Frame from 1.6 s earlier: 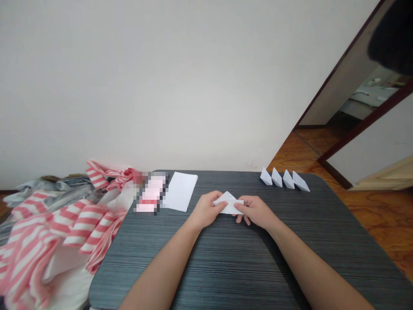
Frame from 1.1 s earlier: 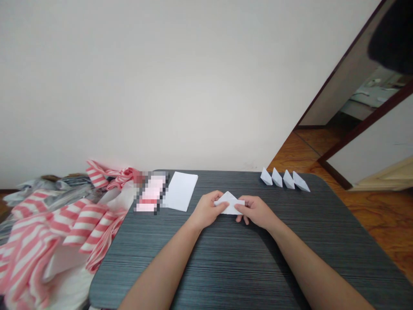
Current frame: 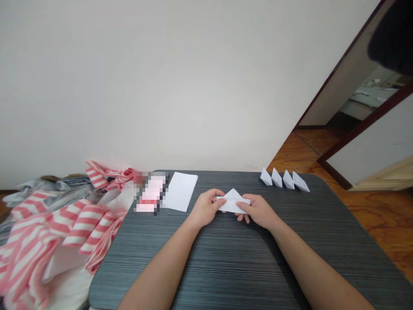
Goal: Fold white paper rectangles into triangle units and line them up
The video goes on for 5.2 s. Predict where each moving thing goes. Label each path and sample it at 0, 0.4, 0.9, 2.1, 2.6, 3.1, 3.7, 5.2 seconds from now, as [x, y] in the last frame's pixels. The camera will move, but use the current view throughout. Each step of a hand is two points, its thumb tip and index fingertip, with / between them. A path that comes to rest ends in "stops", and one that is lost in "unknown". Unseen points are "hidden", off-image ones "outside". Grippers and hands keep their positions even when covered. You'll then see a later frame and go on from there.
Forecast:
white folded paper: [233, 201] [230, 198] [229, 198] [231, 203] [231, 202] [229, 203] [227, 201] [228, 193]
left hand: [226, 200]/[226, 198] [223, 197]/[223, 195] [220, 194]/[221, 193] [226, 200]/[229, 200] [224, 198]/[223, 201] [225, 200]/[226, 201] [224, 198]/[225, 199] [226, 201]/[225, 203]
right hand: [238, 204]/[238, 211] [239, 201]/[239, 208] [240, 200]/[239, 206] [240, 202]/[236, 199] [238, 203]/[235, 192] [237, 203]/[235, 204] [242, 200]/[234, 196] [240, 199]/[240, 208]

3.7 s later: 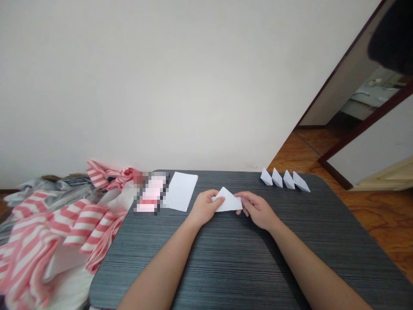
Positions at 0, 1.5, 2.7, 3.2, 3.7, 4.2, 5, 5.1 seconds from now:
right hand: [242, 200]/[234, 196] [240, 199]/[240, 208] [241, 198]/[242, 199] [240, 198]/[239, 194] [236, 204]/[234, 198] [236, 202]/[237, 208] [234, 205]/[233, 208] [234, 205]/[233, 208]

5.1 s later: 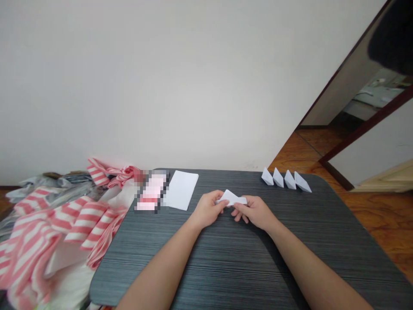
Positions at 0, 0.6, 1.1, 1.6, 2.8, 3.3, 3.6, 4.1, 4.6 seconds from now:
left hand: [229, 201]/[230, 202] [231, 206]/[231, 203] [227, 202]/[228, 198] [225, 198]/[226, 198] [226, 200]/[226, 195] [223, 194]/[223, 194] [224, 196]/[224, 193] [225, 198]/[226, 194] [205, 188]/[205, 182]
right hand: [235, 204]/[234, 208] [234, 207]/[234, 211] [236, 204]/[237, 207] [238, 200]/[238, 204] [238, 200]/[238, 204] [240, 196]/[239, 200] [240, 197]/[239, 203] [239, 198]/[238, 204] [239, 200]/[238, 207]

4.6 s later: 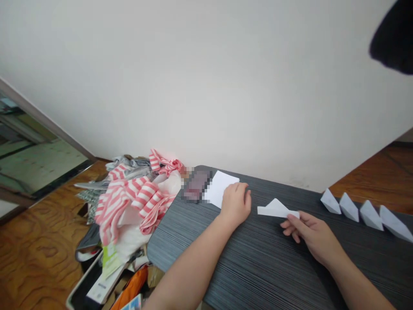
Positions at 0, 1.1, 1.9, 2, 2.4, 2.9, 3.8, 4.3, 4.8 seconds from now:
left hand: [251, 193]/[251, 187] [266, 205]/[265, 197] [274, 210]/[273, 207] [274, 210]/[274, 207] [273, 209]/[275, 207] [274, 210]/[276, 209] [280, 221]/[283, 217] [280, 218]/[278, 221] [277, 214]/[276, 219]
right hand: [289, 217]/[285, 225] [289, 217]/[285, 224] [294, 217]/[296, 209] [295, 217]/[296, 210] [294, 218]/[296, 212] [295, 217]/[294, 218] [293, 220]/[291, 222] [294, 219]/[288, 217] [293, 218]/[285, 212]

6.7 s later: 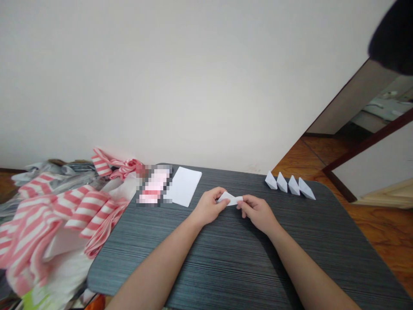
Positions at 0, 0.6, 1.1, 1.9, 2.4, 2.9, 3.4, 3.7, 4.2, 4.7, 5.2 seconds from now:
white folded paper: [229, 199] [228, 201] [227, 204] [226, 204] [222, 213] [223, 213] [223, 213] [225, 209] [234, 224] [235, 198] [235, 197]
left hand: [229, 200]/[229, 198] [231, 202]/[231, 206] [230, 203]/[231, 207] [230, 201]/[232, 206] [232, 204]/[232, 207] [232, 205]/[232, 209] [232, 207]/[234, 211] [221, 190]/[229, 196] [234, 210]/[239, 210] [227, 201]/[230, 204] [227, 199]/[233, 201]
right hand: [240, 203]/[237, 205] [240, 203]/[239, 211] [239, 204]/[240, 214] [241, 206]/[235, 206] [240, 208]/[233, 211] [238, 207]/[237, 216] [237, 208]/[236, 215] [241, 204]/[239, 209] [237, 208]/[236, 211] [249, 195]/[242, 194] [243, 200]/[242, 198]

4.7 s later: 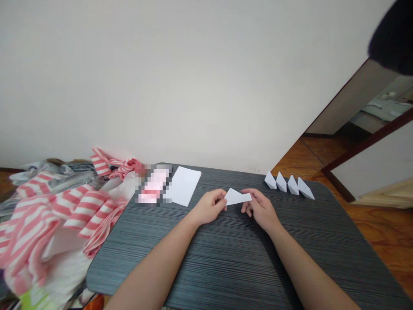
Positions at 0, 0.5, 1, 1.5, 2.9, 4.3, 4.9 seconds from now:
right hand: [249, 195]/[242, 193] [242, 200]/[242, 197] [241, 203]/[240, 202] [242, 201]/[243, 200] [242, 201]/[242, 203] [242, 201]/[242, 205] [242, 201]/[241, 200]

